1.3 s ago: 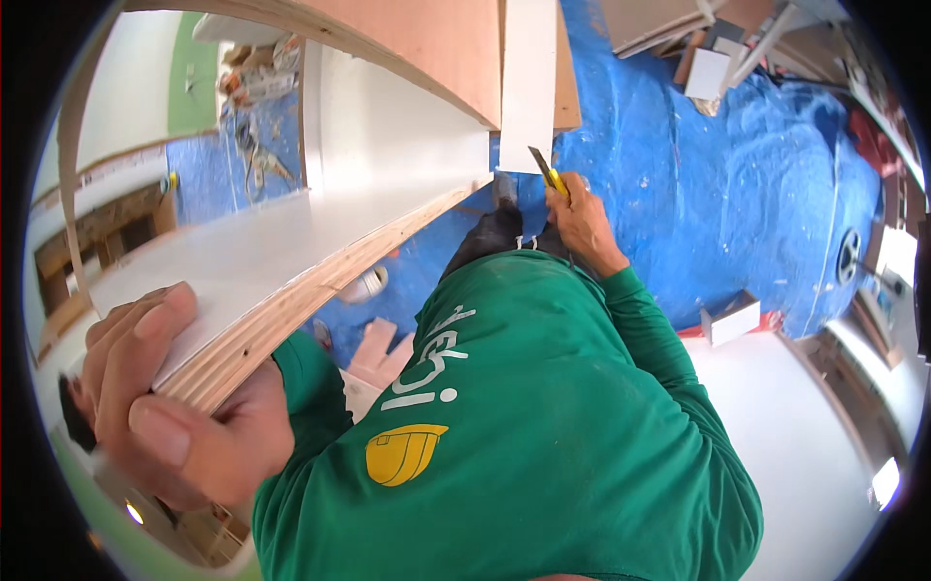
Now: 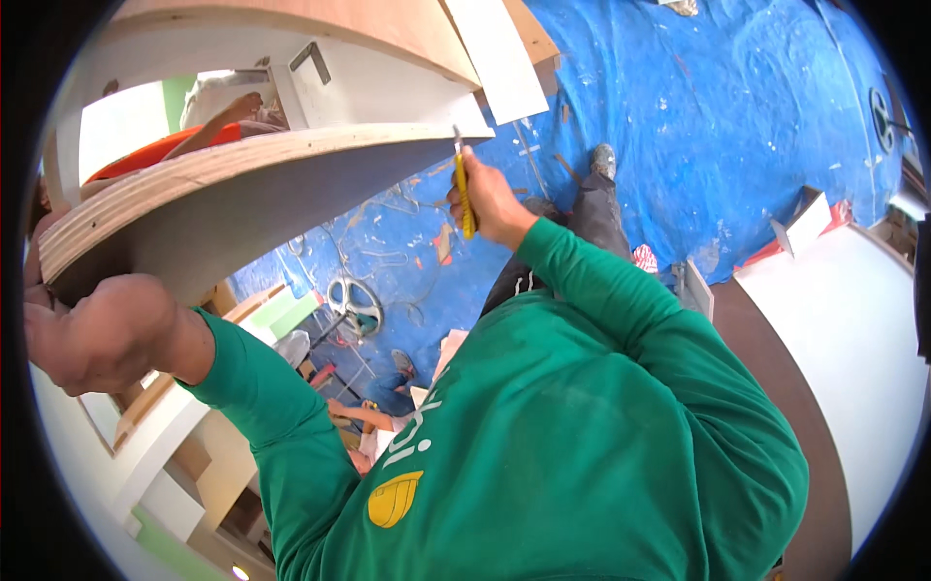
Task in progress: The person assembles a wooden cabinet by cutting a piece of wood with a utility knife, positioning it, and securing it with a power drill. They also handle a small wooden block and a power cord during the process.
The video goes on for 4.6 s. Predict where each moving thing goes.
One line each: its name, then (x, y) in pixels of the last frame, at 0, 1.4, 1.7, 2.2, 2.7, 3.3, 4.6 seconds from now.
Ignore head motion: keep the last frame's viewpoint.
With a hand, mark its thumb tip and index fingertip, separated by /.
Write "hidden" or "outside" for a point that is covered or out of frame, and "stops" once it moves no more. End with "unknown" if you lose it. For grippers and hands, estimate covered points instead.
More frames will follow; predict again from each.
dark brown cabinet door with white inner face: (255, 196) (200, 255) (202, 263) (212, 272) (227, 238) (215, 226) (210, 208)
yellow utility knife: (463, 186) (337, 254) (263, 324) (247, 205) (347, 184) (337, 162) (559, 193)
right hand: (464, 147)/(453, 185) (309, 143)/(329, 212) (224, 167)/(281, 214) (320, 185)/(332, 154) (350, 207)/(359, 183) (342, 215)/(347, 183) (548, 182)/(555, 169)

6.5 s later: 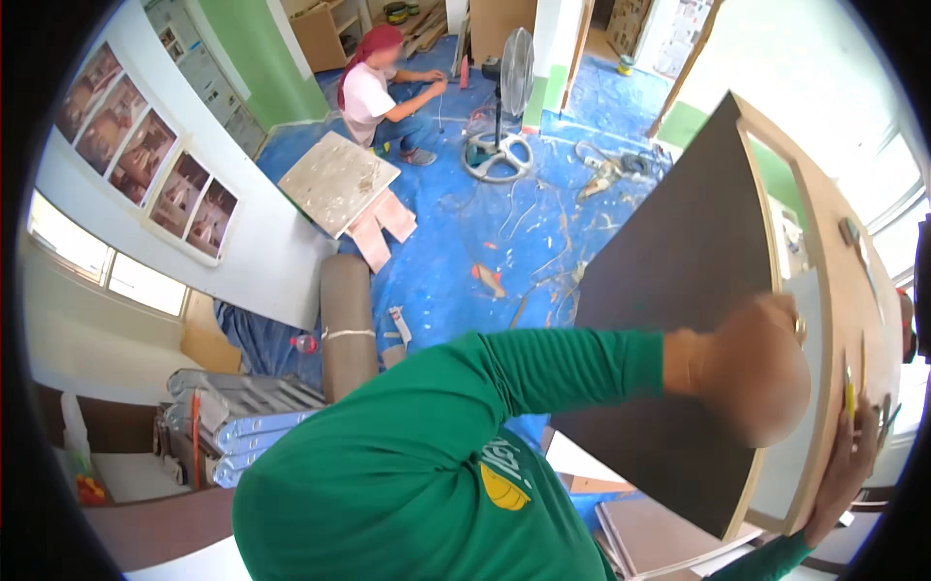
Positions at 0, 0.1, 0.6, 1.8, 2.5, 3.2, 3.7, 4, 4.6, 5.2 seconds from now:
dark brown cabinet door with white inner face: (676, 305) (679, 294) (680, 305) (680, 293) (680, 298) (683, 301) (677, 301) (678, 301) (678, 303) (687, 281)
left hand: (789, 400)/(766, 387) (797, 408)/(780, 381) (806, 258)/(776, 246) (797, 247)/(773, 243) (797, 251)/(775, 248) (797, 251)/(776, 249) (798, 246)/(776, 246) (798, 246)/(775, 244) (798, 248)/(776, 245) (791, 239)/(764, 234)
right hand: (855, 419)/(864, 400) (859, 425)/(865, 410) (876, 392)/(888, 369) (859, 288)/(849, 288) (871, 298)/(855, 296) (872, 296)/(856, 297) (869, 288)/(856, 292) (868, 287)/(853, 293) (868, 292)/(855, 293) (853, 272)/(843, 276)

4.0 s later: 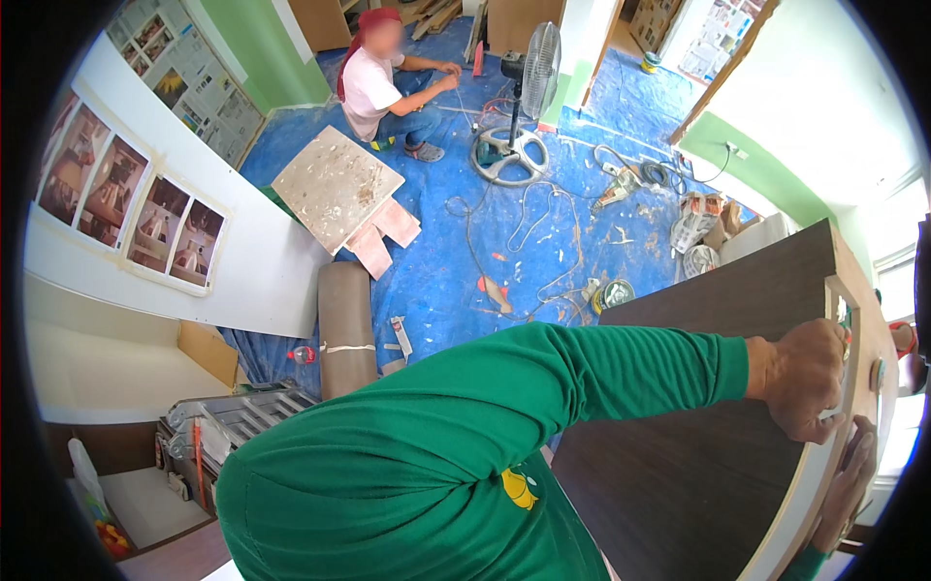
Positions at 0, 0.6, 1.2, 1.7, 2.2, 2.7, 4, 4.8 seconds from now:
dark brown cabinet door with white inner face: (698, 436) (697, 436) (700, 430) (702, 453) (707, 453) (702, 427) (710, 466) (711, 475)
left hand: (827, 413)/(807, 400) (826, 412)/(808, 399) (824, 407)/(802, 393) (823, 407)/(806, 397) (823, 403)/(806, 396) (822, 419)/(807, 390) (806, 363)/(826, 343) (809, 350)/(830, 339)
right hand: (871, 434)/(859, 423) (870, 435)/(860, 421) (864, 427)/(855, 420) (869, 432)/(852, 431) (867, 433)/(850, 437) (856, 439)/(853, 429) (843, 414)/(850, 415) (863, 374)/(871, 378)

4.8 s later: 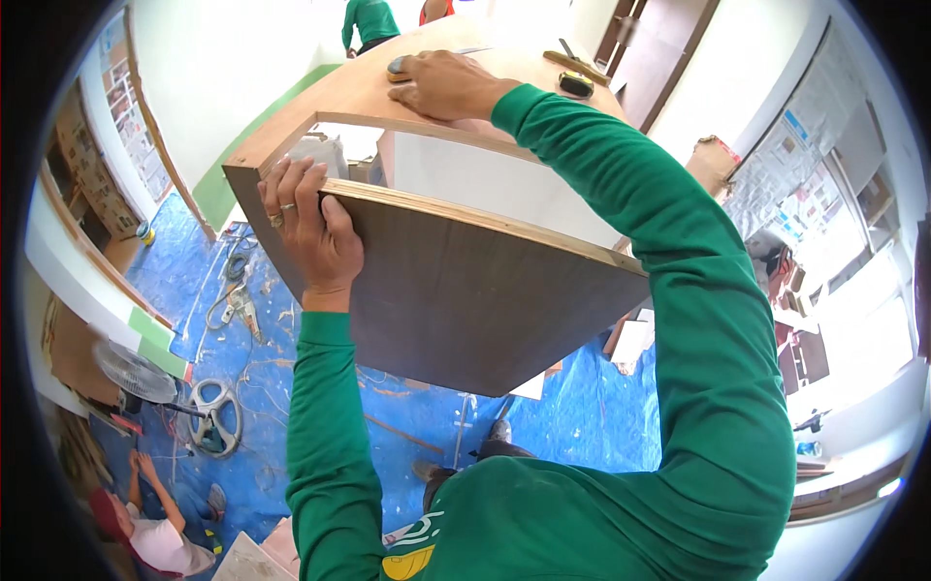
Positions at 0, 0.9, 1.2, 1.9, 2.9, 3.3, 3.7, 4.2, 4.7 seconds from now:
dark brown cabinet door with white inner face: (458, 290) (496, 301) (450, 310) (481, 338) (514, 339) stops
small saw with orange and grey handle: (407, 65) hidden hidden (631, 483) (715, 409) (760, 329) (768, 297) (760, 285) (731, 281)
left hand: (330, 197)/(328, 165) (295, 190)/(296, 160) (262, 194)/(262, 171) (288, 216)/(264, 201) (621, 402)/(611, 391) (727, 360)/(728, 353) (751, 306)/(748, 315) (695, 315)/(690, 324) (683, 409)/(683, 422)
right hand: (397, 92)/(411, 76) outside (783, 179)/(786, 150) (614, 489)/(614, 497) (692, 422)/(690, 422) (743, 348)/(744, 339) (752, 337)/(755, 337) (745, 314)/(745, 321) (723, 304)/(725, 305)

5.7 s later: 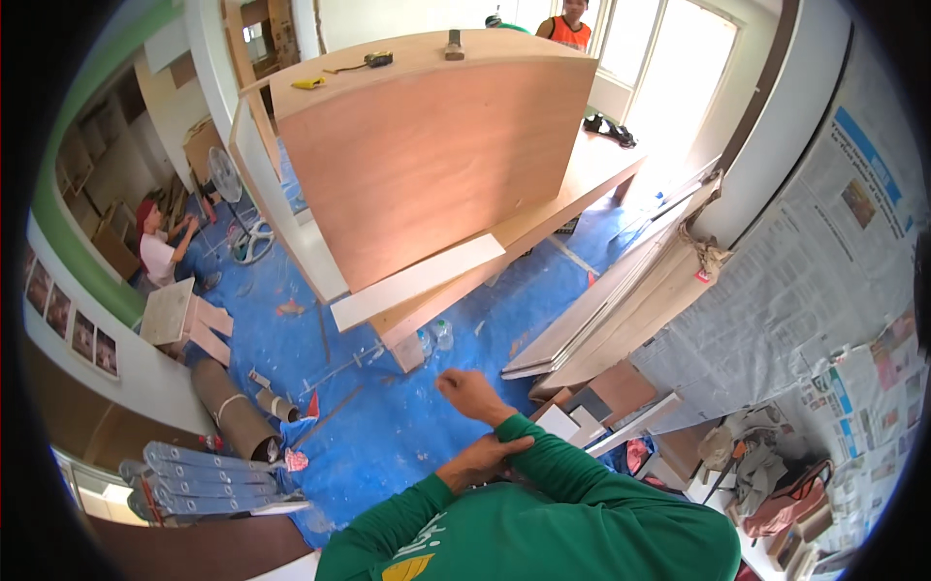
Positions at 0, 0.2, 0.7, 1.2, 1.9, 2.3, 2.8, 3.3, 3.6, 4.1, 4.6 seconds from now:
wooden hand plane: (454, 48) (454, 48) (454, 48) (454, 48) (442, 49) (446, 47) (451, 46) (453, 39) (506, 47) (494, 260) (470, 312)
left hand: (529, 441)/(532, 438) (510, 430)/(518, 428) (477, 345)/(477, 357) (428, 180)/(423, 181) (453, 51)/(423, 45) (454, 54)/(436, 57) (452, 52)/(441, 45) (456, 49)/(443, 38) (496, 64)/(490, 43) (484, 275)/(483, 236) (465, 316)/(462, 284)
right hand: (440, 384)/(442, 381) (427, 395)/(432, 395) (456, 360)/(463, 360) (502, 361)/(511, 362) (519, 377)/(525, 386) (542, 448)/(540, 457) (529, 392)/(532, 397) (529, 416)/(528, 423) (528, 379)/(531, 389) (496, 265)/(496, 262) (466, 315)/(465, 316)

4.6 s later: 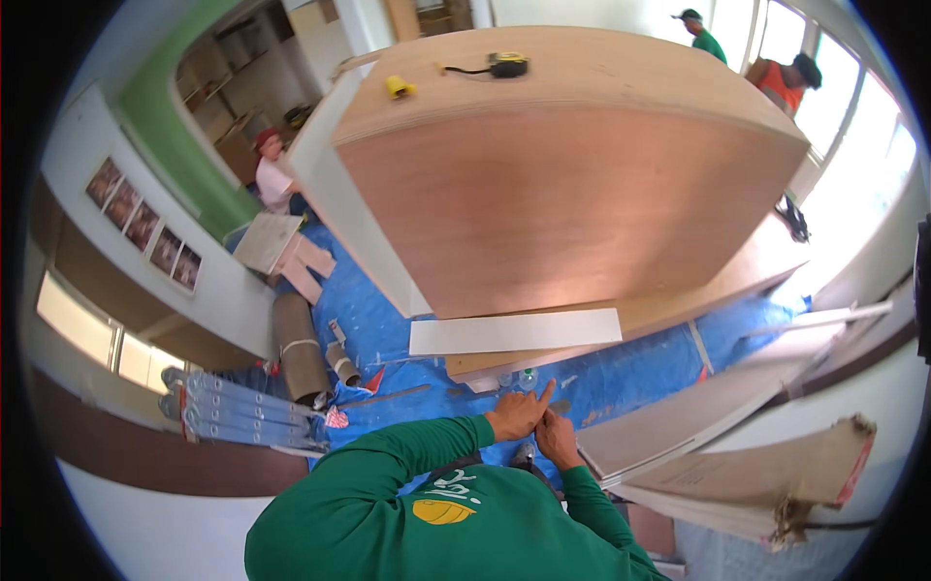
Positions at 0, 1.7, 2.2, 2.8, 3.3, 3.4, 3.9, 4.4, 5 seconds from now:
wooden hand plane: (544, 413) (366, 409) (368, 394) (431, 414) (523, 411) (541, 412) (560, 439) (541, 480) hidden
white laminate strip: (515, 333) (515, 333) (515, 333) (515, 333) (515, 333) (515, 333) (515, 333) (522, 347) (555, 352)
left hand: (536, 416)/(551, 380) (376, 427)/(346, 404) (368, 412)/(360, 412) (423, 430)/(411, 416) (409, 291)/(408, 262) (332, 179)/(333, 166) (401, 253)/(401, 248) (426, 367)/(425, 369) (468, 368)/(468, 364)
right hand: (537, 416)/(538, 413) (462, 429)/(466, 429) (384, 404)/(392, 408) (425, 414)/(416, 419) (513, 398)/(511, 405) (529, 399)/(528, 408) (549, 422)/(550, 439) (506, 484)/(514, 498) (501, 548)/(509, 559)

